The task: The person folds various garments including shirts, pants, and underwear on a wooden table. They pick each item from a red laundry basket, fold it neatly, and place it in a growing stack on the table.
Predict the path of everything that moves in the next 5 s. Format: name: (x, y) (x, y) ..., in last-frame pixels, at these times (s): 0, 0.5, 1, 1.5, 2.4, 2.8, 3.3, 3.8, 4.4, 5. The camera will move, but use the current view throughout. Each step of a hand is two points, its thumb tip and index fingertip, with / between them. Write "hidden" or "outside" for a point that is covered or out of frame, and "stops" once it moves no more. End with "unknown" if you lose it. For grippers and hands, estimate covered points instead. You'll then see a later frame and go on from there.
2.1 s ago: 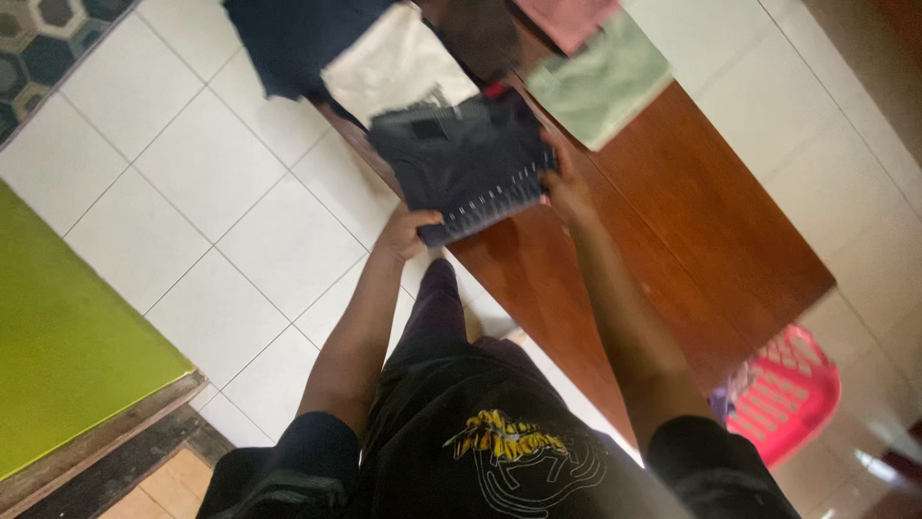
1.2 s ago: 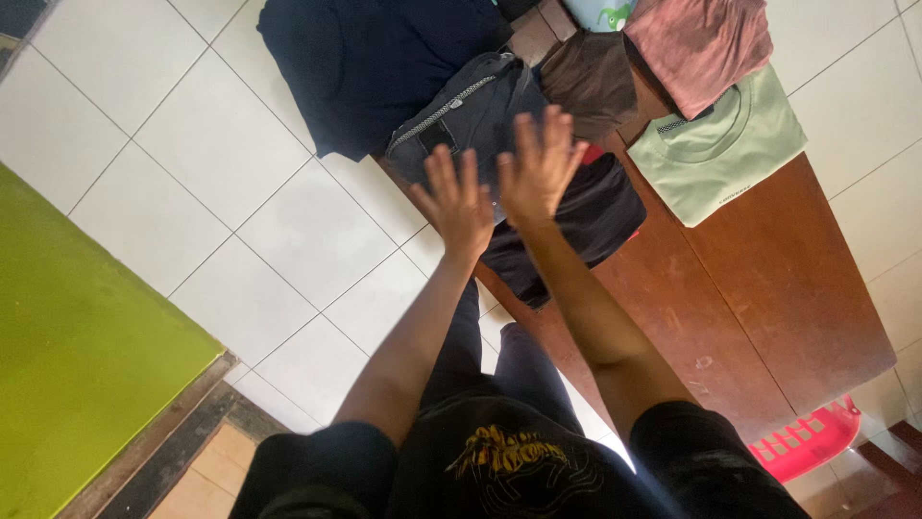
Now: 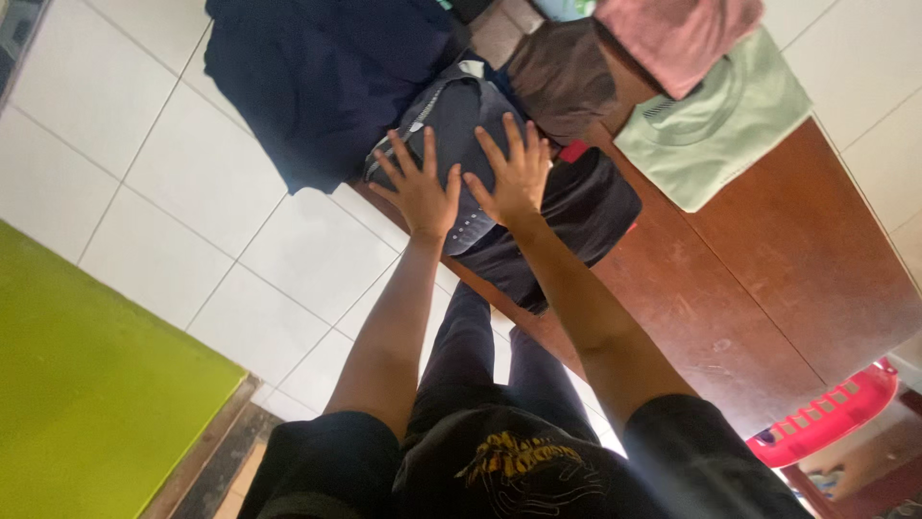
lavender t-shirt: hidden hidden (802, 486) (802, 486) (780, 455) outside outside outside (716, 475) (688, 423)
left hand: (461, 164)/(431, 129) (587, 290)/(587, 249) (738, 510)/(789, 504) (733, 501)/(779, 498) (717, 455)/(740, 445) (798, 518)/(794, 503) outside outside (724, 456)/(717, 451) (658, 416)/(656, 398)
right hand: (471, 172)/(484, 127) (611, 310)/(658, 286) outside outside (731, 458)/(725, 451) outside outside outside (740, 499)/(737, 494) (751, 443)/(739, 419)

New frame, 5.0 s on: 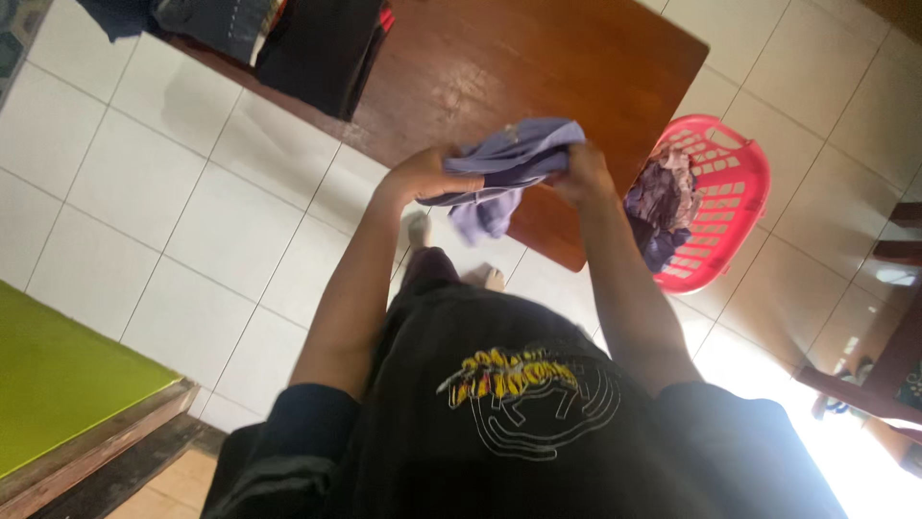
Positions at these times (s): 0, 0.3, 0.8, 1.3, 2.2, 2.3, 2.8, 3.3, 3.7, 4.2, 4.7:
lavender t-shirt: (504, 166) (473, 143) (451, 131) (494, 142) (519, 130) (530, 133) (499, 174) (528, 190) (524, 137) (492, 172) (528, 140)
left hand: (463, 165)/(459, 154) (418, 107)/(425, 105) (399, 86)/(412, 90) (456, 135)/(470, 105) (473, 74)/(464, 48) (482, 83)/(473, 61) (501, 137)/(519, 98) (551, 132)/(557, 152) (517, 148)/(545, 128) (519, 133)/(515, 142) (518, 166)/(550, 124)
right hand: (556, 143)/(542, 134) (515, 162)/(514, 140) (494, 154)/(486, 135) (561, 141)/(538, 141) (592, 140)/(558, 111) (597, 144)/(561, 108) (543, 164)/(537, 153) (574, 179)/(573, 168) (533, 178)/(535, 153) (610, 142)/(623, 128) (482, 184)/(482, 167)

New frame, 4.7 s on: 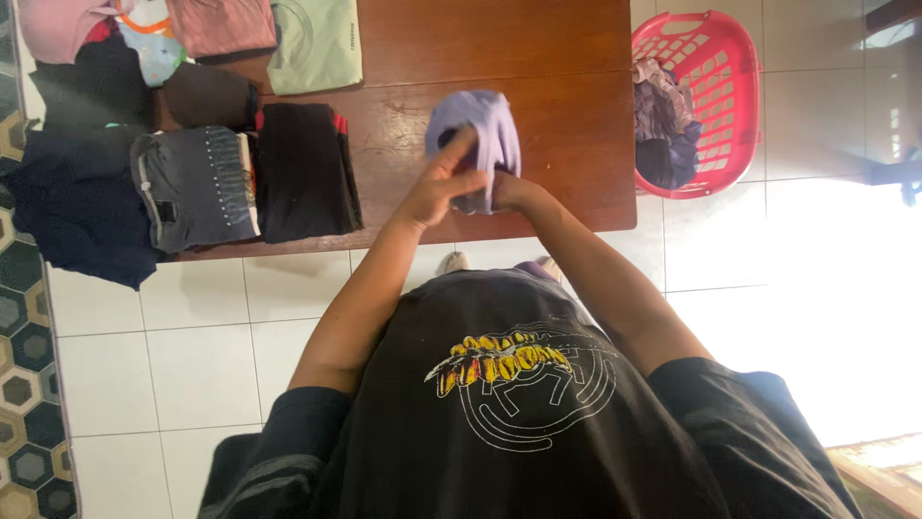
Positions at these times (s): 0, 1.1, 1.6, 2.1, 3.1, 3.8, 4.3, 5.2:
lavender t-shirt: (475, 144) (520, 77) (488, 63) (475, 27) outside (469, 98) (463, 118) (467, 141)
left hand: (482, 175)/(483, 122) (427, 84)/(430, 86) (433, 162)/(415, 142) (361, 43)/(352, 32) (339, 79)/(335, 54) (389, 147)/(391, 141) (380, 167)/(372, 156) (399, 126)/(394, 107)
right hand: (464, 207)/(454, 193) (481, 176)/(480, 163) (566, 113)/(581, 107) (596, 21)/outside (592, 40)/(584, 27) (572, 145)/(566, 140) (553, 141)/(556, 121) (525, 123)/(519, 99)

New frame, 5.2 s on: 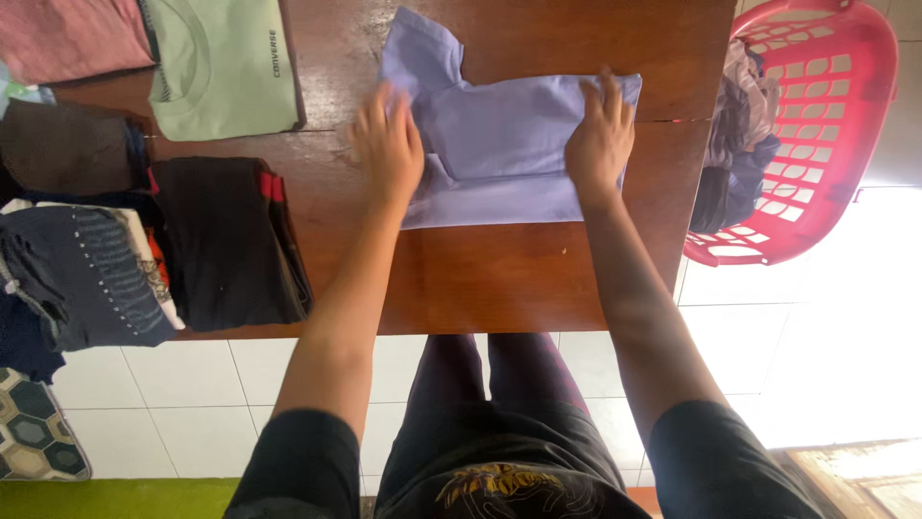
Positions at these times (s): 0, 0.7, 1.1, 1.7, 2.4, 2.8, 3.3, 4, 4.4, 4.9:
lavender t-shirt: (504, 147) (509, 161) (511, 146) (518, 159) (456, 150) (462, 154) (470, 191) (310, 182) (238, 76) (252, 103)
left hand: (410, 118)/(403, 90) (380, 167)/(379, 172) (462, 156)/(437, 109) (531, 188)/(525, 149) (423, 167)/(400, 128) (461, 169)/(453, 126) (416, 209)/(449, 179) (319, 243)/(317, 196) (189, 183)/(187, 160) (180, 187)/(178, 179)
right hand: (590, 123)/(587, 85) (615, 166)/(615, 145) (564, 132)/(584, 97) (624, 139)/(642, 143) (473, 143)/(494, 101) (498, 152)/(531, 113) (501, 280)/(473, 284) (373, 206)/(347, 181) (265, 110)/(246, 53) (280, 137)/(248, 87)

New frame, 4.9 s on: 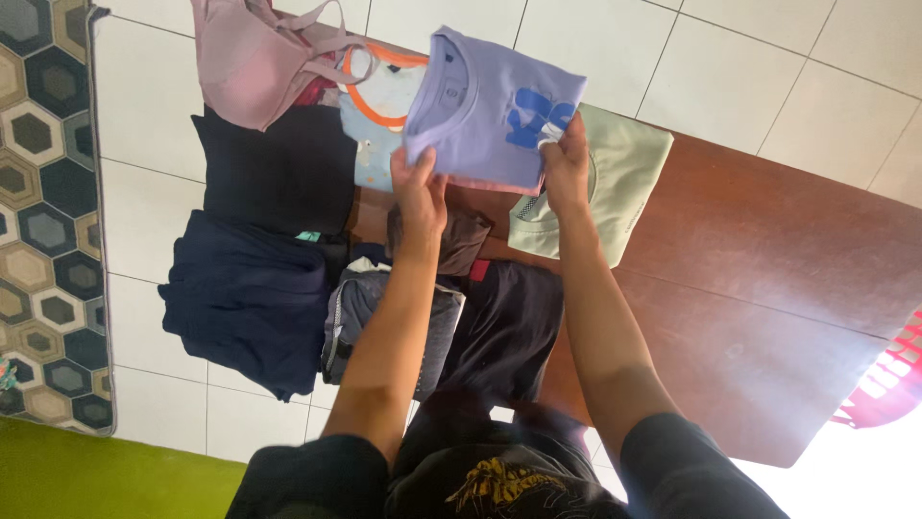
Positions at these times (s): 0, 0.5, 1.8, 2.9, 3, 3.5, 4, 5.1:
lavender t-shirt: (493, 112) (657, 203) stops
gray underwear: (768, 271) (768, 271) (768, 271) (716, 272) (715, 273) (779, 301) (837, 360) (796, 399)
left hand: (434, 152)/(420, 143) (474, 116)/(478, 74) (713, 396)/(742, 366) (704, 309)/(706, 301) (705, 305)/(707, 298) (731, 314)/(718, 297) (870, 360)/(862, 356) (884, 436)/(858, 429)
right hand: (547, 150)/(550, 108) (507, 115)/(537, 76) (749, 416)/(790, 411) (685, 296)/(678, 295) (683, 296)/(676, 295) (756, 334)/(753, 329) (824, 372)/(836, 365) (871, 395)/(877, 386)

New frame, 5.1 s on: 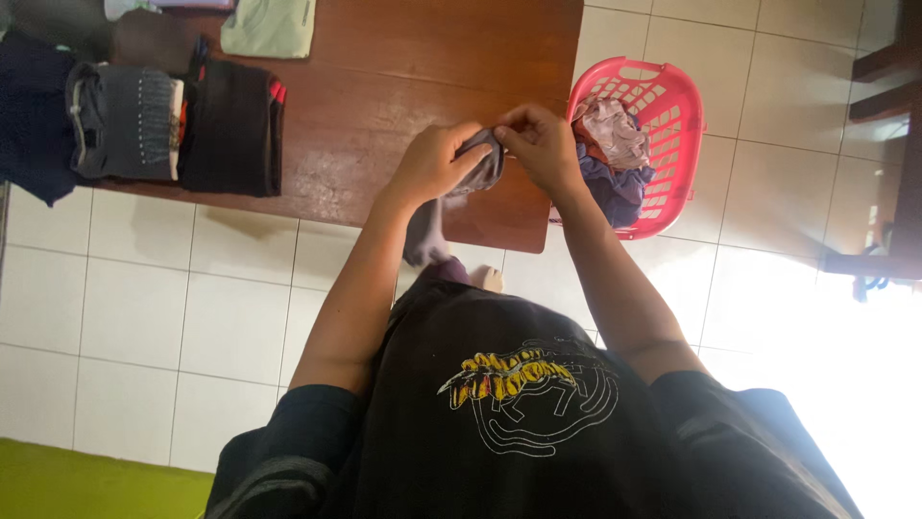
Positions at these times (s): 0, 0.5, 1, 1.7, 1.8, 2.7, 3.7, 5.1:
gray underwear: (458, 180) (457, 175) (415, 151) (460, 110) (450, 118) (455, 116) (454, 131) (460, 137)
left hand: (489, 150)/(470, 156) (445, 132)/(442, 138) (351, 66)/(355, 62) (450, 129)/(452, 123) (448, 130)/(451, 123) (419, 187)/(427, 180) (424, 146)/(406, 137) (464, 174)/(448, 160)
right hand: (499, 130)/(502, 119) (517, 105)/(522, 97) (481, 178)/(475, 164) (446, 117)/(456, 108) (456, 121)/(463, 115) (490, 199)/(484, 188) (497, 144)/(518, 136) (469, 132)/(478, 113)

